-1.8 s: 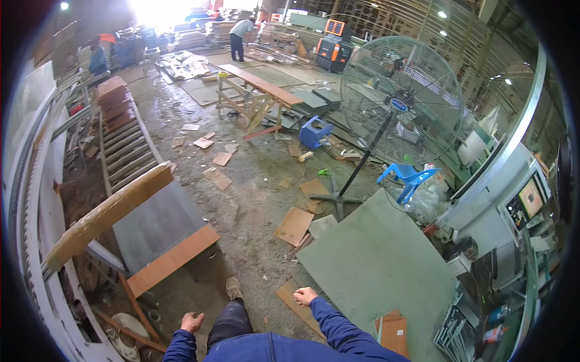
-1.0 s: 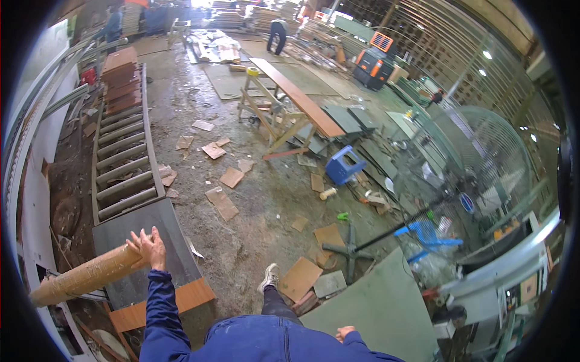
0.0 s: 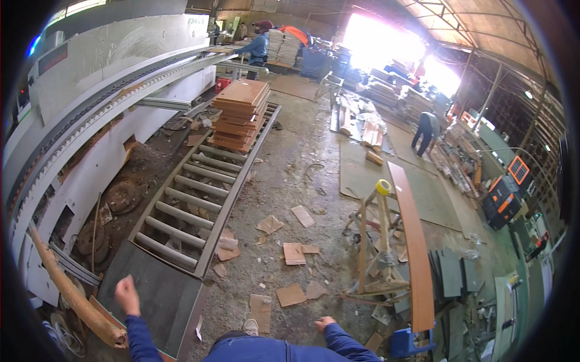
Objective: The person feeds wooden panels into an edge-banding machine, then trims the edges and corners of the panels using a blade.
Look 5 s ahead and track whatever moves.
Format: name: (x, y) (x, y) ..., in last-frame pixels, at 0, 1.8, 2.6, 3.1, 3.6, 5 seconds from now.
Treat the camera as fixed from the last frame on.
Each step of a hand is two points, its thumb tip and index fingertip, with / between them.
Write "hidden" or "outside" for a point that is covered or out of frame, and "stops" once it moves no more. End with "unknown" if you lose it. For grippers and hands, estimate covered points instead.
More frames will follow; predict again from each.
wooden panel with circle marks: hidden (272, 56) (272, 56) (272, 56) (263, 61) (256, 61)
left hand: (129, 278)/(127, 279) (297, 102)/(292, 102) (260, 87)/(252, 87) (255, 98)/(246, 96) (256, 98)/(247, 97) (254, 104)/(253, 114)
right hand: (314, 323)/(316, 322) (331, 150)/(331, 151) (307, 120)/(307, 123) (284, 109)/(284, 111) (263, 87)/(263, 88) (258, 90)/(257, 96)

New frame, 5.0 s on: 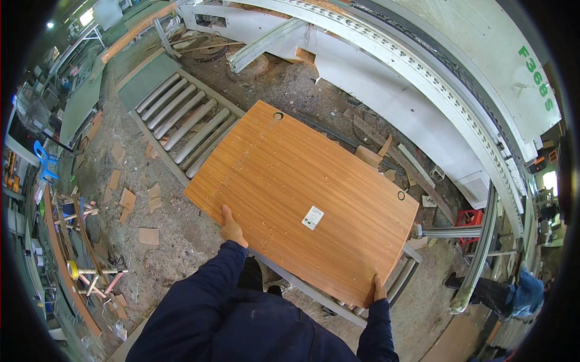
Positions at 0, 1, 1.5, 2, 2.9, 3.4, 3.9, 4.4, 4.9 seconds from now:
stack of wooden panels: (304, 206) (239, 153) (213, 123) (176, 102) (143, 73) (131, 63) (125, 60) (122, 56) (122, 56)
wooden panel with circle marks: (304, 201) (159, 112) (148, 92) (123, 72) (109, 54) (104, 44) (106, 45) (103, 44) (94, 42)
left hand: (223, 206)/(226, 209) (170, 142)/(178, 153) (149, 255)/(156, 265) (117, 211)/(124, 217) (104, 95)/(107, 93) (112, 79)/(115, 79) (108, 88)/(110, 91) (105, 92)/(107, 97) (113, 78)/(116, 81)
right hand: (376, 276)/(372, 274) (309, 211)/(312, 215) (265, 153)/(269, 167) (213, 115)/(227, 134) (168, 79)/(181, 92) (152, 70)/(161, 82) (152, 70)/(160, 78) (140, 83)/(142, 94) (124, 97)/(127, 106)

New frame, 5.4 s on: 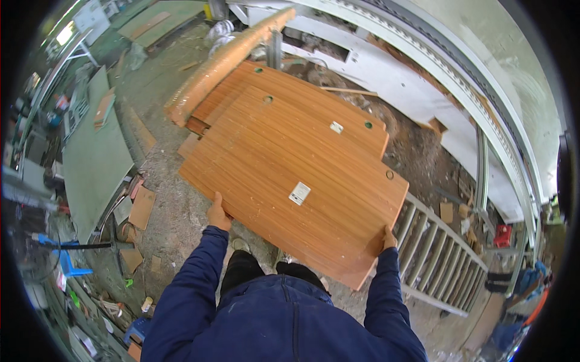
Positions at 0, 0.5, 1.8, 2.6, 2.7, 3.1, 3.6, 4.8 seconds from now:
wooden panel with circle marks: (295, 179) (255, 183) (108, 71) (155, 12) (163, 6) outside outside outside
left hand: (226, 190)/(235, 193) (172, 214)/(191, 212) (88, 143)/(96, 136) (117, 47)/(127, 44) (124, 37)/(133, 35) (149, 6)/(156, 7) outside outside
right hand: (396, 233)/(391, 241) (405, 208)/(404, 223) (136, 30)/(138, 41) (191, 0)/(193, 10) outside/(202, 3) outside outside outside

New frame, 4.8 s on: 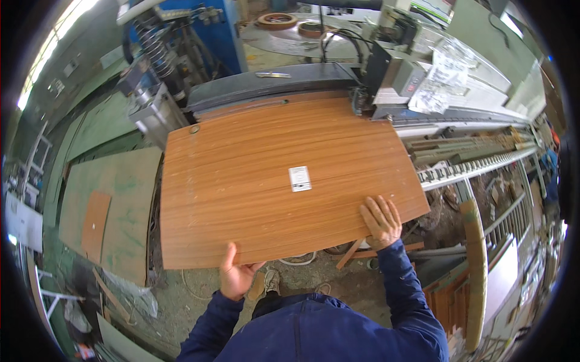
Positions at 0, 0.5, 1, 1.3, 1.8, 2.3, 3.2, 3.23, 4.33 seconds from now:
wooden panel with circle marks: (285, 183) (316, 174) (349, 177) (376, 173) (424, 173) (370, 100) stops
wooden panel with two holes: (500, 279) (500, 279) (500, 279) (500, 279) (500, 279) (500, 279) (494, 289) (494, 279) (455, 320)
left hand: (227, 244)/(243, 236) (281, 246)/(300, 246) (272, 264)/(275, 243) (297, 256)/(304, 235) (342, 227)/(341, 209) (480, 289)/(480, 282) (476, 268)/(470, 268) (477, 262)/(471, 263) (409, 323)/(408, 316)
right hand: (370, 225)/(363, 208) (321, 242)/(313, 222) (376, 229)/(371, 206) (368, 277)/(378, 263) (363, 344)/(365, 342) (420, 351)/(419, 350) (471, 323)/(470, 324) (473, 319)/(471, 320) (430, 349)/(423, 343)

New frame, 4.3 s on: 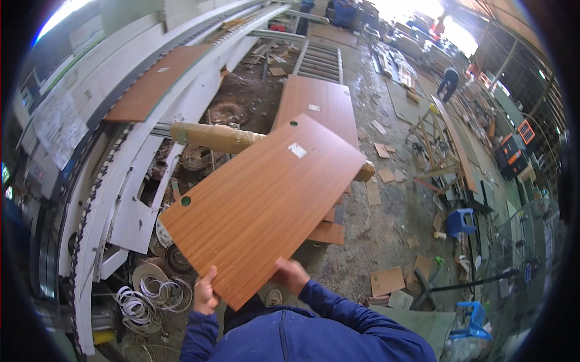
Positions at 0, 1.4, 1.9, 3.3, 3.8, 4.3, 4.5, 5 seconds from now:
wooden panel with two holes: (265, 206) (68, 313) (66, 295) (67, 238) (80, 203) (146, 87) stops
wooden panel with circle marks: (317, 107) (317, 107) (317, 107) (317, 107) (317, 107) (317, 107) (317, 120) (313, 127)
right hand: (280, 254)/(272, 255) (96, 301)/(94, 268) (89, 295)/(77, 265) (154, 295)/(154, 280) (280, 282)/(286, 276) (334, 185)/(338, 181) (351, 155)/(358, 157) (352, 163)/(357, 165)

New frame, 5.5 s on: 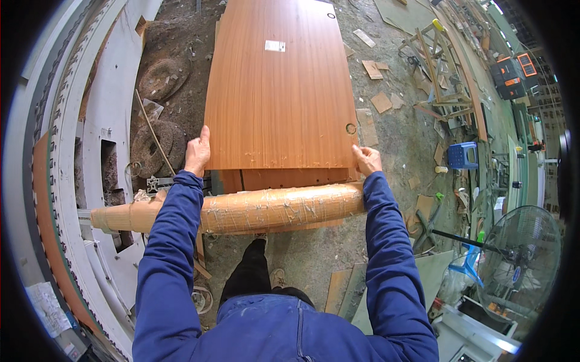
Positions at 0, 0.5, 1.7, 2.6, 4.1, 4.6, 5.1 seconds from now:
wooden panel with circle marks: (281, 77) (277, 146) (224, 334) outside outside outside (113, 357)
left hand: (202, 126)/(207, 146) (193, 224)/(191, 238) outside outside outside outside outside
right hand: (352, 145)/(353, 152) (372, 221)/(376, 233) (302, 323)/(311, 319) outside outside (183, 336)/(187, 330) (268, 272)/(266, 268)

